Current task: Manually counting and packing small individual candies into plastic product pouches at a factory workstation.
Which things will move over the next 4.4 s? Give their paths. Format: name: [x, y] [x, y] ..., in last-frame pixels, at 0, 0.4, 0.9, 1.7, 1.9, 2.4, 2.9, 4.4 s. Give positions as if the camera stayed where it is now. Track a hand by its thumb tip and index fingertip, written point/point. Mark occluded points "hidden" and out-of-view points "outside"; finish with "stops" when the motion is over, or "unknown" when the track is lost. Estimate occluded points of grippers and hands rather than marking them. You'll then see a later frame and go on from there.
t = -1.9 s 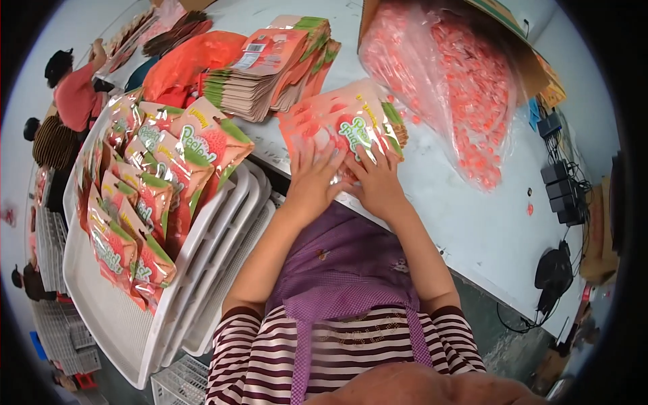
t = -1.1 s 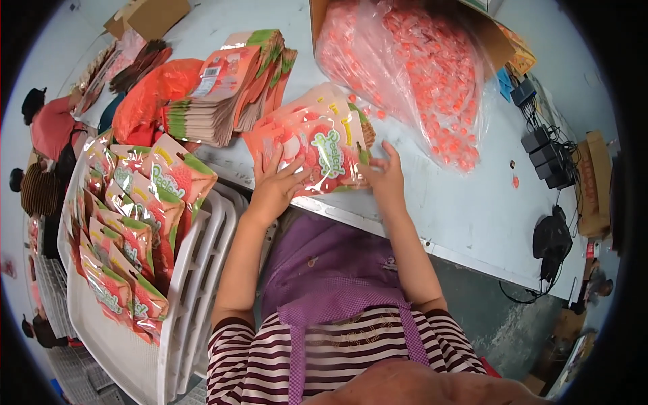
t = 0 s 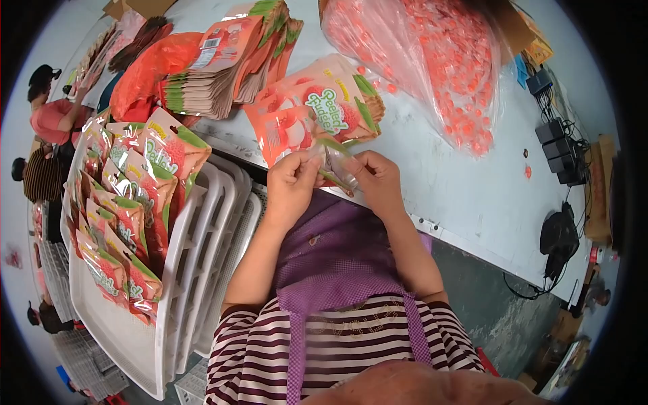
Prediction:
pink fudge pouch: [302, 148] [318, 157] [323, 147] [322, 140] stops
bunch of wrapped pink candies: hidden hidden hidden [467, 179] [479, 191] [478, 189] [477, 188] [464, 183]
left hand: [317, 160]/[320, 164] [320, 199]/[342, 177] [329, 191]/[332, 182] [353, 166]/[345, 165] [351, 165]/[344, 165] [349, 165]/[343, 163] [348, 163]/[342, 162] [352, 166]/[348, 164]
right hand: [345, 168]/[348, 169] [359, 177]/[355, 155] [365, 179]/[359, 165] [466, 180]/[465, 176] [500, 202]/[499, 197] [472, 218]/[484, 209] [484, 190]/[487, 181] [445, 146]/[449, 132]

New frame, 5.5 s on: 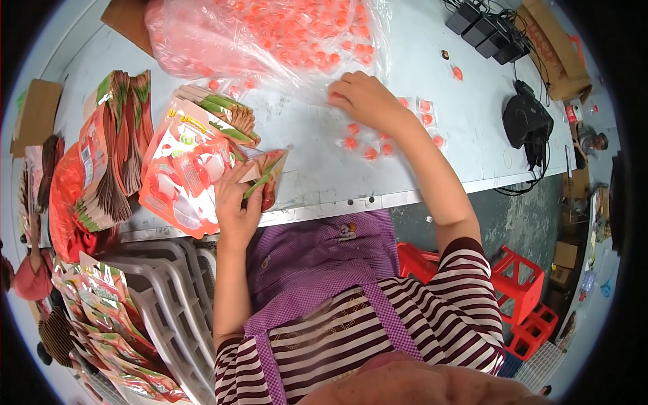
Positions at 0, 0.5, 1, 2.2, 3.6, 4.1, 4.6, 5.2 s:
pink fudge pouch: [211, 182] [211, 183] [210, 182] [223, 184] [328, 144] [319, 150] [322, 149] [314, 151]
bunch of wrapped pink candies: [385, 134] [385, 134] [385, 134] [350, 163] [394, 141] [359, 150] [372, 142] hidden
small bunch of wrapped pink candies: hidden hidden hidden [417, 123] [417, 123] [405, 129] [400, 123] [364, 132]
left hand: [256, 187]/[249, 189] [257, 186]/[250, 188] [257, 186]/[249, 188] [265, 188]/[260, 176] [342, 162]/[350, 152] [320, 170]/[322, 162] [342, 159]/[346, 149] [343, 149]/[345, 142]
right hand: [333, 101]/[333, 93] [324, 72]/[333, 55] [348, 83]/[335, 70] [339, 162]/[338, 155] [393, 147]/[370, 114] [382, 133]/[395, 98] [383, 118]/[391, 117] [373, 132]/[366, 126]

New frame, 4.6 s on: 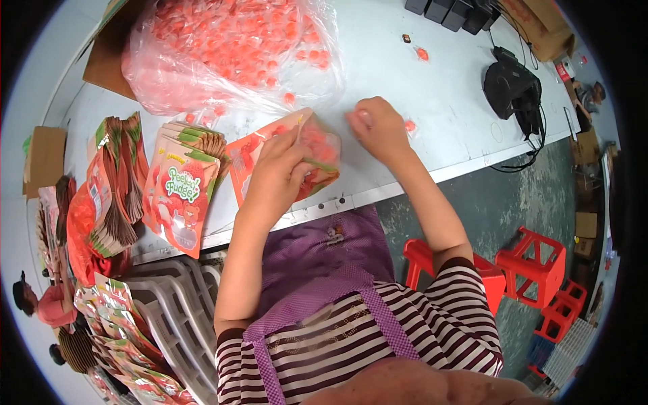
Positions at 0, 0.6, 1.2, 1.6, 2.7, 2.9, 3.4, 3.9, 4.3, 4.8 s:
pink fudge pouch: [283, 160] [274, 164] [272, 167] [283, 170] [278, 174] [271, 183] [251, 241] [216, 307] [194, 297] [215, 271]
small bunch of wrapped pink candies: [362, 118] [316, 136] hidden hidden hidden hidden hidden hidden hidden hidden
pair of wrapped pink candies: [409, 128] [409, 128] [409, 128] [409, 128] [352, 169] hidden hidden hidden hidden hidden
left hand: [305, 166]/[306, 156] [301, 156]/[302, 149] [302, 163]/[303, 158] [299, 177]/[299, 174] [292, 181]/[293, 175] [290, 190]/[288, 186] [243, 260]/[236, 262] [186, 320]/[189, 305] [158, 310]/[155, 270] [202, 286]/[202, 280]
right hand: [345, 118]/[353, 114] [327, 134]/[319, 130] [319, 170]/[320, 155] [306, 197]/[310, 165] [350, 159]/[346, 149] [313, 189]/[301, 177] [288, 266]/[271, 259] [216, 275]/[211, 218] [199, 269]/[210, 254] [222, 231]/[233, 229]

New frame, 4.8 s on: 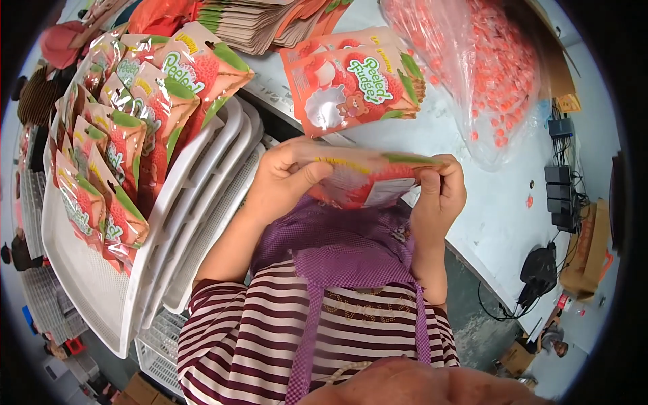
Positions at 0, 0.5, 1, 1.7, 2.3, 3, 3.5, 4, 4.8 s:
pink fudge pouch: [364, 177] [361, 182] [345, 195] [341, 208] [331, 215] [312, 235] [13, 225] [61, 204] hidden
left hand: [331, 173]/[331, 166] [329, 183]/[331, 163] [329, 195]/[330, 179] [323, 207]/[325, 189] [325, 218]/[330, 203] [301, 258]/[299, 231] [32, 256]/[34, 243] [55, 214]/[50, 208] [360, 139]/[365, 116]
right hand: [424, 166]/[420, 172] [389, 189]/[394, 178] [370, 200]/[373, 186] [353, 204]/[357, 194] [360, 210]/[363, 199] [362, 229]/[355, 224] [411, 173]/[408, 161] [401, 166]/[399, 158] [401, 145]/[412, 131]

